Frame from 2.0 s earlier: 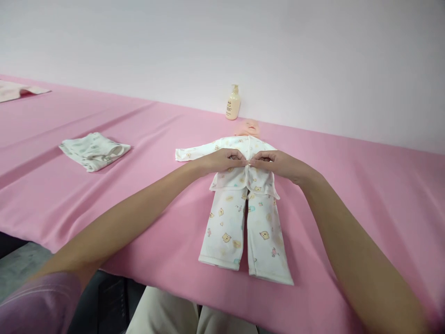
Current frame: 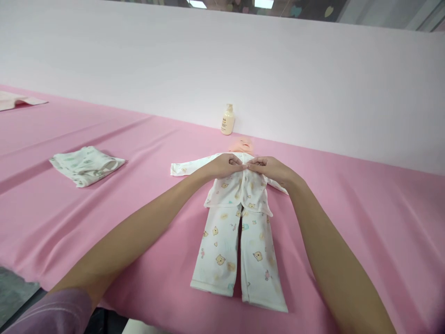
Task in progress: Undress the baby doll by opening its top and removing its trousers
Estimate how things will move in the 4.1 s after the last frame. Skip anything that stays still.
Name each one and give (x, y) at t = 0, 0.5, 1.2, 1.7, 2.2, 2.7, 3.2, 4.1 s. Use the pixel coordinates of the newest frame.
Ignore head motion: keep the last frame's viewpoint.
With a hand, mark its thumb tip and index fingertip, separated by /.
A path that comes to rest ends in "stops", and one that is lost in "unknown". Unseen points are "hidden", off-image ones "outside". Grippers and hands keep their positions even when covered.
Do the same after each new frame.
left hand: (249, 170)/(239, 169) (247, 166)/(238, 169) (247, 164)/(242, 166) (246, 153)/(239, 156) (244, 152)/(241, 156) (243, 151)/(242, 153) (244, 151)/(244, 153) (219, 187)/(215, 191)
right hand: (245, 168)/(245, 167) (246, 167)/(247, 169) (247, 167)/(247, 168) (244, 155)/(248, 155) (243, 156)/(245, 157) (245, 156)/(248, 159) (246, 153)/(249, 159) (272, 189)/(279, 198)

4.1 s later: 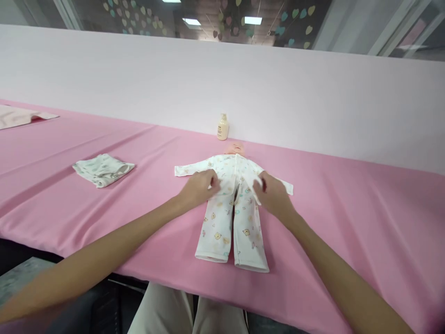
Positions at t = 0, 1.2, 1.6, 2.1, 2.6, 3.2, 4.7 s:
white printed baby top: (235, 173) (206, 176) (204, 177) (205, 178) (204, 177) stops
left hand: (215, 181)/(213, 185) (178, 180)/(171, 186) (218, 156)/(211, 160) (218, 151)/(213, 158) (202, 159)/(196, 160) (188, 181)/(179, 183) (180, 184)/(179, 173)
right hand: (257, 181)/(262, 187) (283, 195)/(290, 194) (259, 161)/(260, 169) (259, 159)/(265, 162) (273, 174)/(278, 181) (278, 195)/(285, 198) (286, 198)/(287, 188)

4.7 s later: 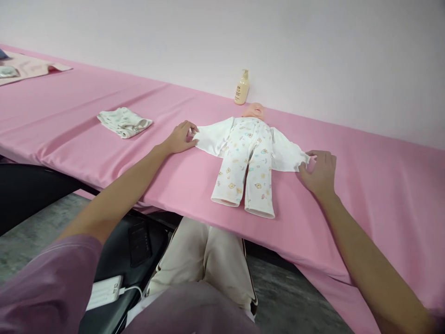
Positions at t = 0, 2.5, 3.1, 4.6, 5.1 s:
white printed baby top: (219, 137) (224, 132) (223, 130) (226, 122) (226, 122)
left hand: (198, 141)/(197, 132) (236, 113)/(231, 122) (224, 121)/(219, 125) (248, 136)/(237, 131) (246, 137)/(237, 135)
right hand: (303, 164)/(306, 154) (278, 122)/(280, 134) (285, 131)/(288, 140) (261, 136)/(268, 138) (259, 145)/(261, 139)

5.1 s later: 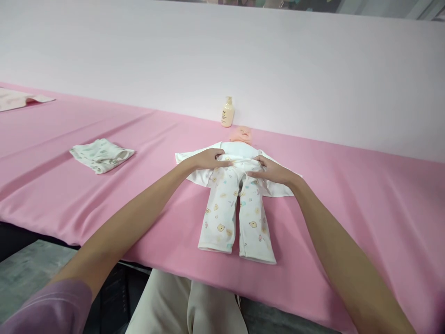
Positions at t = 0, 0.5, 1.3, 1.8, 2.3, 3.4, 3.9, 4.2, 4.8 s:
white printed baby trousers: (238, 204) (237, 207) (236, 208) (237, 209) (238, 212) (238, 226) (238, 226) (238, 225) (238, 237)
left hand: (232, 166)/(224, 162) (230, 186)/(221, 172) (225, 201)/(220, 181) (225, 200)/(217, 182) (221, 210)/(214, 190) (226, 239)/(220, 218) (228, 247)/(229, 217) (228, 265)/(229, 221) (223, 260)/(222, 254)
right hand: (248, 174)/(249, 164) (246, 190)/(255, 177) (245, 205)/(253, 185) (246, 204)/(257, 191) (254, 217)/(259, 193) (246, 243)/(261, 231) (245, 242)/(256, 232) (247, 267)/(253, 234) (260, 257)/(247, 260)

